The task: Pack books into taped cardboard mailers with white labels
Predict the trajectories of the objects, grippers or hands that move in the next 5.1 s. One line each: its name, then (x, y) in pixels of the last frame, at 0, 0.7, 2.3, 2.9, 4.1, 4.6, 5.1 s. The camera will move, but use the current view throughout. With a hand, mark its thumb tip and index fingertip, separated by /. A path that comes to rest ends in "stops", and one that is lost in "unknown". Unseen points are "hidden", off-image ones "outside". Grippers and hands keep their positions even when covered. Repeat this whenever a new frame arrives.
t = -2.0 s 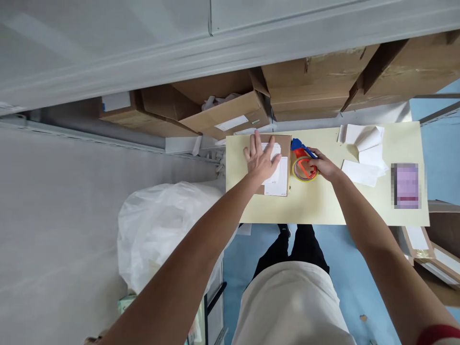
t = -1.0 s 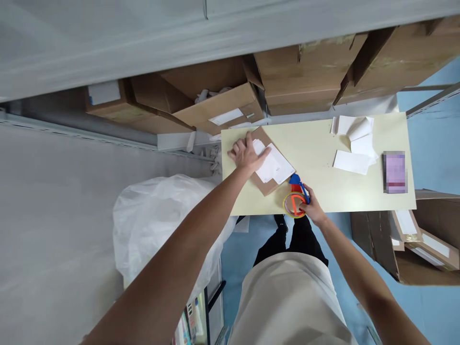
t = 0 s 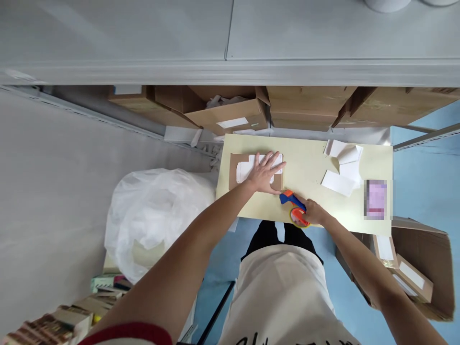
taped cardboard mailer: (256, 173) (254, 171) (254, 171) (258, 174) (269, 194) (267, 192) (262, 191)
blue and orange tape dispenser: (296, 208) (303, 208) outside stops
left hand: (280, 193)/(285, 163) (277, 197)/(270, 173) unknown
right hand: (303, 215)/(296, 194) (313, 222)/(316, 196) (311, 105)/(328, 70) (282, 199)/(277, 183) (278, 210)/(293, 195) (280, 213)/(292, 195) (328, 198)/(334, 187)

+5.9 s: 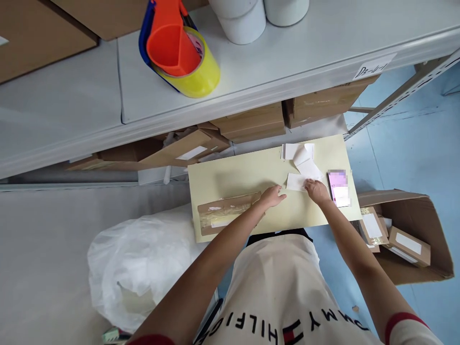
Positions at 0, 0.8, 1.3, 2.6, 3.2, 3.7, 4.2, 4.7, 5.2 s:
white adhesive label: (297, 182) (301, 180) (273, 177) (262, 207) (156, 294) outside (154, 300) (170, 281) (183, 284)
strip of white labels: (303, 159) (304, 158) (303, 165) (303, 168) stops
left hand: (286, 196)/(282, 190) (293, 185)/(295, 189) (263, 178)/(258, 174) (248, 198)/(258, 190) (163, 317)/(181, 297) outside/(155, 333) (167, 324)/(187, 304) (177, 305)/(202, 286) (193, 304)/(213, 289)
right hand: (308, 187)/(304, 187) (303, 186)/(313, 173) (292, 175)/(290, 178) (271, 205)/(280, 186) (172, 321)/(153, 328) (155, 343)/outside (191, 308)/(159, 324) (210, 283)/(183, 299) (207, 295)/(204, 290)

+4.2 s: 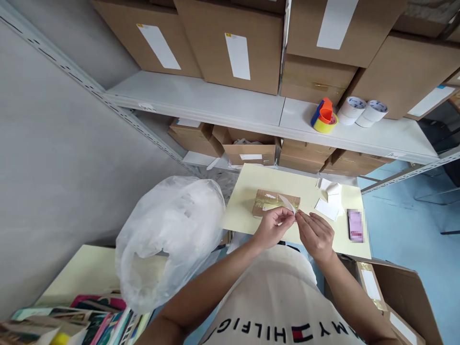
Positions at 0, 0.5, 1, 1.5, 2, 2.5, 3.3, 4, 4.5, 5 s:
white adhesive label: (287, 203) (300, 196) (311, 197) (303, 194) (279, 194) (290, 198) (288, 193) (281, 224) (276, 211) (275, 208)
label backing paper: hidden hidden hidden hidden (252, 185) (242, 143) hidden hidden hidden hidden
left hand: (296, 216)/(294, 220) (310, 205)/(306, 212) (320, 206)/(316, 213) (304, 199)/(299, 205) (239, 177)/(235, 180) (234, 144)/(234, 144) (278, 204)/(278, 208) (267, 220)/(264, 224) (264, 206)/(261, 207) (262, 205)/(259, 200)
right hand: (298, 221)/(289, 216) (310, 213)/(305, 208) (318, 211)/(315, 209) (312, 200)/(309, 203) (293, 193)/(294, 200) (296, 200)/(297, 205) (288, 205)/(286, 201) (296, 224)/(293, 225) (287, 214)/(285, 212) (286, 210)/(285, 208)

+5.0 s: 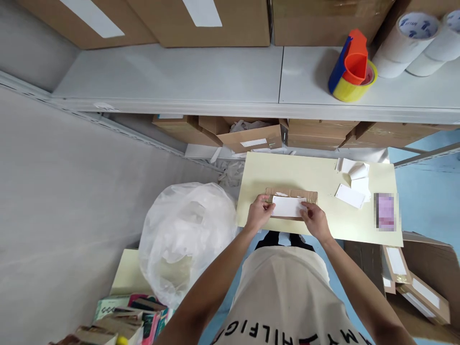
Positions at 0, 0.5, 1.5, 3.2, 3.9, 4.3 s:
taped cardboard mailer: (291, 203) (291, 203) (291, 203) (298, 214) (413, 282) outside
white adhesive label: (289, 207) (288, 207) (289, 204) (296, 214) (400, 279) outside
left hand: (273, 204)/(270, 198) (272, 202)/(268, 198) (292, 233)/(292, 208) (274, 199)/(278, 197) (401, 250)/(389, 236) outside
right hand: (302, 209)/(300, 204) (300, 209)/(299, 206) (287, 227)/(289, 206) (322, 220)/(326, 213) (438, 313)/(425, 297) outside

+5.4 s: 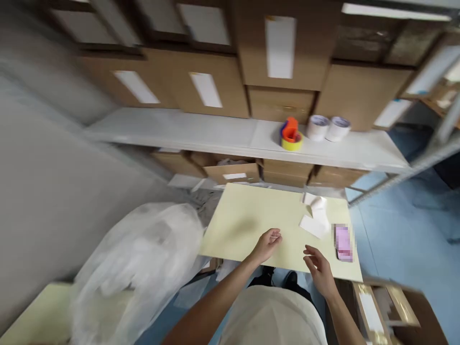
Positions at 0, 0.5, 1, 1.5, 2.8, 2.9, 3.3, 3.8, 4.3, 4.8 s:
small pink book: hidden outside outside outside outside outside outside (168, 326) (242, 255) (251, 247)
left hand: (283, 237)/(281, 233) (227, 301)/(225, 292) outside unknown
right hand: (306, 255)/(304, 248) (254, 266)/(255, 259) outside outside unknown

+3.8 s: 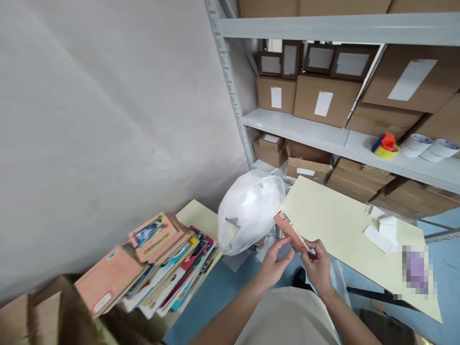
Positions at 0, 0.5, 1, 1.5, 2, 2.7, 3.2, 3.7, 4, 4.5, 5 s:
small pink book: (291, 233) (333, 217) (338, 215) (341, 209) (346, 209) (349, 209) (353, 210) (353, 213) (360, 214) (365, 215) (353, 205)
left hand: (294, 252)/(292, 239) (335, 217)/(332, 215) (332, 207)/(330, 207) (328, 205)/(326, 209) (335, 206)/(333, 210) (337, 205)/(334, 209) (346, 210)/(344, 213) (344, 209)/(340, 212) (352, 212)/(347, 215) (352, 202)/(348, 206) (348, 203)/(343, 209)
right hand: (301, 247)/(300, 245) (332, 234)/(323, 230) (357, 205)/(354, 204) (360, 202)/(357, 205) (365, 198)/(360, 198) (361, 195)/(355, 196) (375, 197)/(367, 200) (373, 205)/(365, 202) (383, 201)/(376, 201) (378, 202)/(370, 201) (371, 192)/(364, 190)

